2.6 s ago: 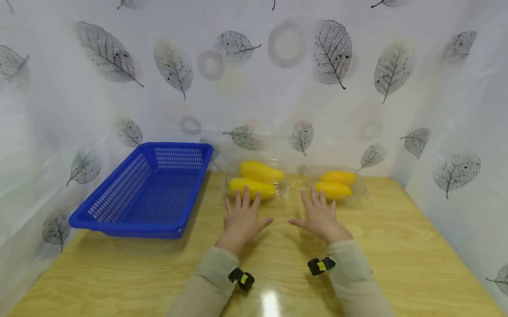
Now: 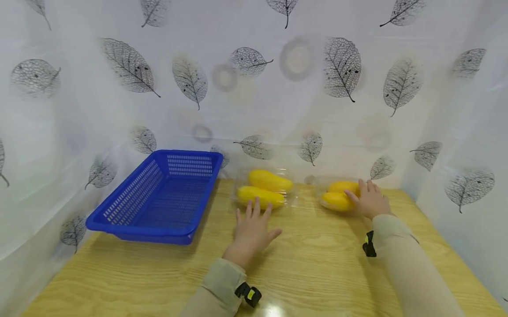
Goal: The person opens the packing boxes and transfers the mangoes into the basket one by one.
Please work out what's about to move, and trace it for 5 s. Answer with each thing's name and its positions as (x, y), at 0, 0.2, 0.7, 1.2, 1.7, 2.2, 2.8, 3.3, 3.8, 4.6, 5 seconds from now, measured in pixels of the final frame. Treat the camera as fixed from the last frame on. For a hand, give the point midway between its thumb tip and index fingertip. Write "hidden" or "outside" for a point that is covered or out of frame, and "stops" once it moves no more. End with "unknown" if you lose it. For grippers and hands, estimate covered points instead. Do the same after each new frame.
clear plastic clamshell box: (343, 195) (342, 196) (344, 199) (346, 202) (346, 207) (348, 211) (348, 215) (346, 218) (344, 222) (338, 226) (335, 229)
orange-yellow mango: (338, 202) (338, 202) (340, 205) (341, 208) (342, 213) (344, 218) (344, 222) (345, 225) (343, 230) (336, 235) (333, 238)
orange-yellow mango: (345, 188) (346, 189) (347, 191) (349, 194) (348, 198) (351, 203) (350, 206) (349, 209) (347, 213) (342, 218) (340, 220)

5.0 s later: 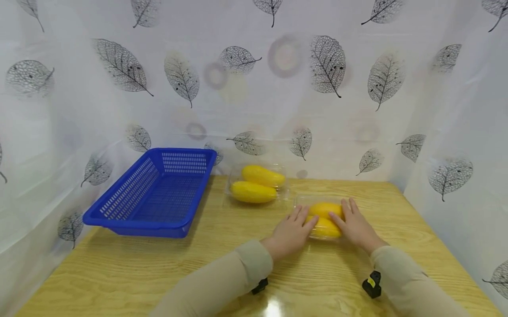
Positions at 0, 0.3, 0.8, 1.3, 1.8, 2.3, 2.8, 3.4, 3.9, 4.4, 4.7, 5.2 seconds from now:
clear plastic clamshell box: (322, 219) (320, 222) (314, 223) (308, 225) (301, 225) (293, 226) (284, 227) (278, 227) stops
orange-yellow mango: (321, 228) (318, 230) (312, 232) (305, 233) (299, 233) (291, 234) (281, 236) (275, 236) (273, 235) stops
orange-yellow mango: (327, 210) (325, 213) (319, 214) (312, 215) (306, 215) (299, 217) (291, 217) (285, 218) stops
left hand: (314, 225) (310, 228) (305, 231) (299, 233) (293, 234) (285, 235) (275, 236) (268, 236) (266, 236) (262, 237) (244, 229) (248, 248)

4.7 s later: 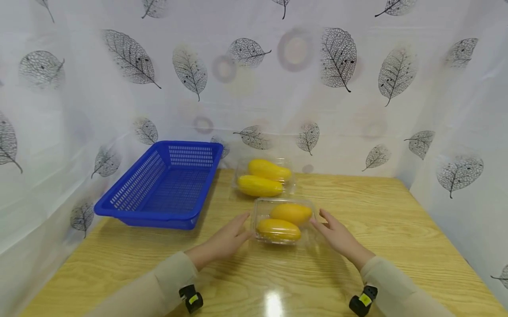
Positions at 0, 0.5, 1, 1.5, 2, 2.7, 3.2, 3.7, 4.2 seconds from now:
left hand: (252, 223) (256, 241) stops
right hand: (316, 214) (309, 224) (262, 241) stops

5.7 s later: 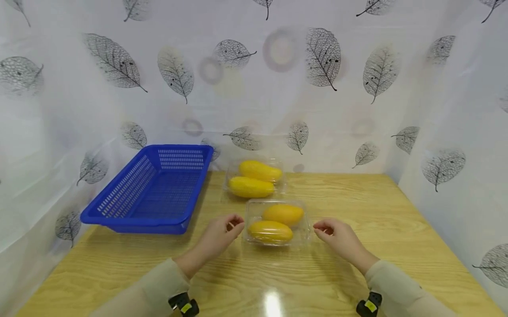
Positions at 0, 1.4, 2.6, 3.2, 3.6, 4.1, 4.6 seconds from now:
left hand: (246, 227) (304, 239) (303, 214) (293, 202) (283, 193) (268, 185) (256, 180)
right hand: (313, 231) (311, 244) stops

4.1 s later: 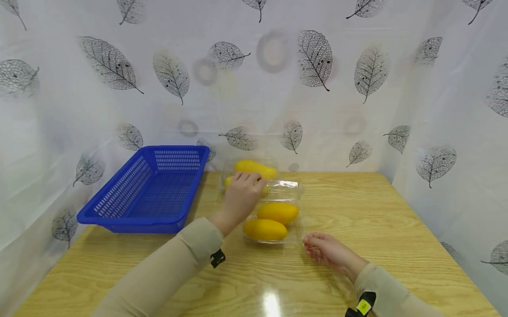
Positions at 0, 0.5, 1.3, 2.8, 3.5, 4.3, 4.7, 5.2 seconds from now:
left hand: (262, 184) (251, 178) (253, 177) (254, 170) (257, 174) (260, 175) (269, 204) (266, 230)

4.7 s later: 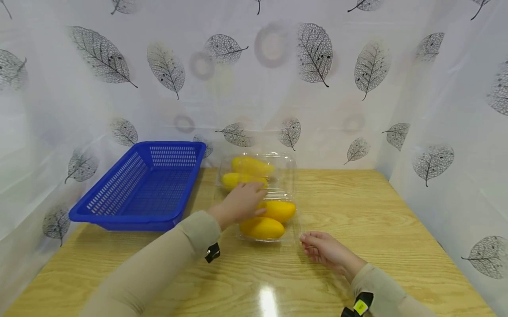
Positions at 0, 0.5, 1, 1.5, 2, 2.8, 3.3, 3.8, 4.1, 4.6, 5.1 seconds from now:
left hand: (266, 202) (263, 229) (267, 229) (269, 230) (273, 229) (268, 232) (264, 229) stops
right hand: (300, 240) (299, 239) (300, 230) stops

